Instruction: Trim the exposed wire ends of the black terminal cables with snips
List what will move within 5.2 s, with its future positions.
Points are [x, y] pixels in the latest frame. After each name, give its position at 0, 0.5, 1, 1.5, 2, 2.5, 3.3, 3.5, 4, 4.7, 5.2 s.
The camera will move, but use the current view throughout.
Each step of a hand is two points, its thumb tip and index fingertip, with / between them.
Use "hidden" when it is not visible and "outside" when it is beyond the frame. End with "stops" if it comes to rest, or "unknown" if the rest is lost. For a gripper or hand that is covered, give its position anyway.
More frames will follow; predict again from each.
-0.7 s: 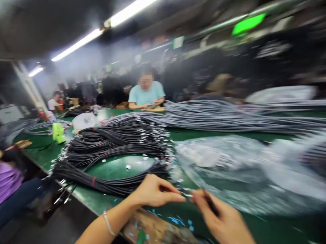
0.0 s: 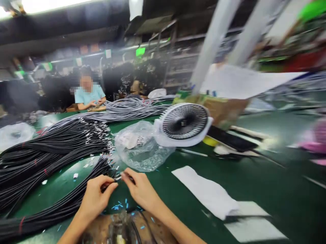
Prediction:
black thread snips: [129, 178] [135, 183] [135, 183] [131, 177] [156, 149] [134, 139] [129, 175] [130, 182] [125, 174] [126, 178] [127, 179]
left hand: [116, 182]/[117, 186] [114, 182]/[116, 182] [115, 182]/[118, 186] [115, 182]/[118, 185] [114, 182]/[117, 185] [115, 179]/[115, 180] [113, 182]/[118, 185] [112, 180]/[118, 188] [112, 177]/[118, 187] [112, 180]/[118, 187] [112, 182]/[117, 189]
right hand: [121, 174]/[120, 182] [191, 118]/[199, 108] [185, 111]/[191, 104] [139, 179]/[132, 173] [155, 152]/[153, 155] [136, 140]/[136, 142] [119, 169]/[122, 181] [119, 174]/[120, 186] [125, 174]/[124, 166] [127, 175]/[123, 171] [126, 176]/[123, 171]

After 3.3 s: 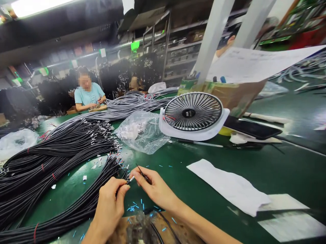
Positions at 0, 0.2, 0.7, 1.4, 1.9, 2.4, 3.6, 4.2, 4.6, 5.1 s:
black thread snips: [144, 176] [147, 184] [141, 175] [142, 179] [143, 181] hidden [147, 211] [146, 177] [154, 175] [153, 181]
single black terminal cable: [122, 184] [122, 186] [119, 185] [121, 187] [121, 188] [121, 189] [128, 202] [125, 183] [123, 183] [123, 187]
small white connector: hidden hidden hidden hidden hidden hidden hidden [136, 191] [139, 178] [135, 183]
left hand: [126, 185]/[132, 187] [124, 182]/[132, 190] [125, 179]/[131, 189] [125, 183]/[132, 190] [125, 185]/[130, 192] [126, 181]/[131, 196] [137, 200]/[140, 210] [127, 185]/[131, 192] [127, 182]/[130, 179] [128, 184]/[131, 185]
right hand: [132, 170]/[137, 183] [132, 176]/[135, 189] [140, 175]/[136, 166] [142, 176]/[136, 171] [140, 177]/[136, 171] [143, 184]/[133, 177] [155, 203]/[137, 201] [130, 184]/[136, 181] [141, 174]/[134, 170] [136, 179]/[129, 173]

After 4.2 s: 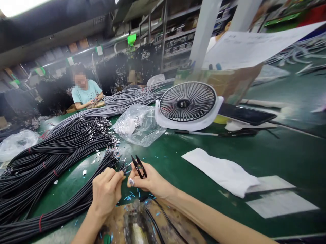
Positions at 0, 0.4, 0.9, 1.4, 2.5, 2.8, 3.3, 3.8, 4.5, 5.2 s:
black thread snips: [140, 167] [146, 165] [145, 171] [144, 175] [142, 184] [146, 172] [148, 168] [139, 164] [142, 170] [145, 177]
single black terminal cable: [121, 175] [119, 175] [119, 178] [119, 178] [118, 179] [122, 179] [121, 180] [124, 181] [119, 175] [122, 180]
small white connector: [131, 182] [134, 170] [131, 175] [134, 197] stops
left hand: [123, 176]/[127, 183] [122, 174]/[126, 171] [123, 175]/[127, 177] [124, 177]/[129, 180] [124, 173]/[128, 181] [129, 176]/[131, 183] [128, 178]/[127, 183] [128, 179]/[133, 177] [120, 176]/[126, 178] [127, 178]/[130, 184]
right hand: [125, 175]/[132, 172] [136, 165]/[129, 162] [130, 170]/[124, 166] [129, 170]/[122, 167] [131, 174]/[124, 166] [131, 171]/[129, 168] [128, 172]/[129, 167] [128, 170]/[127, 168] [131, 168]/[125, 174] [131, 171]/[129, 178]

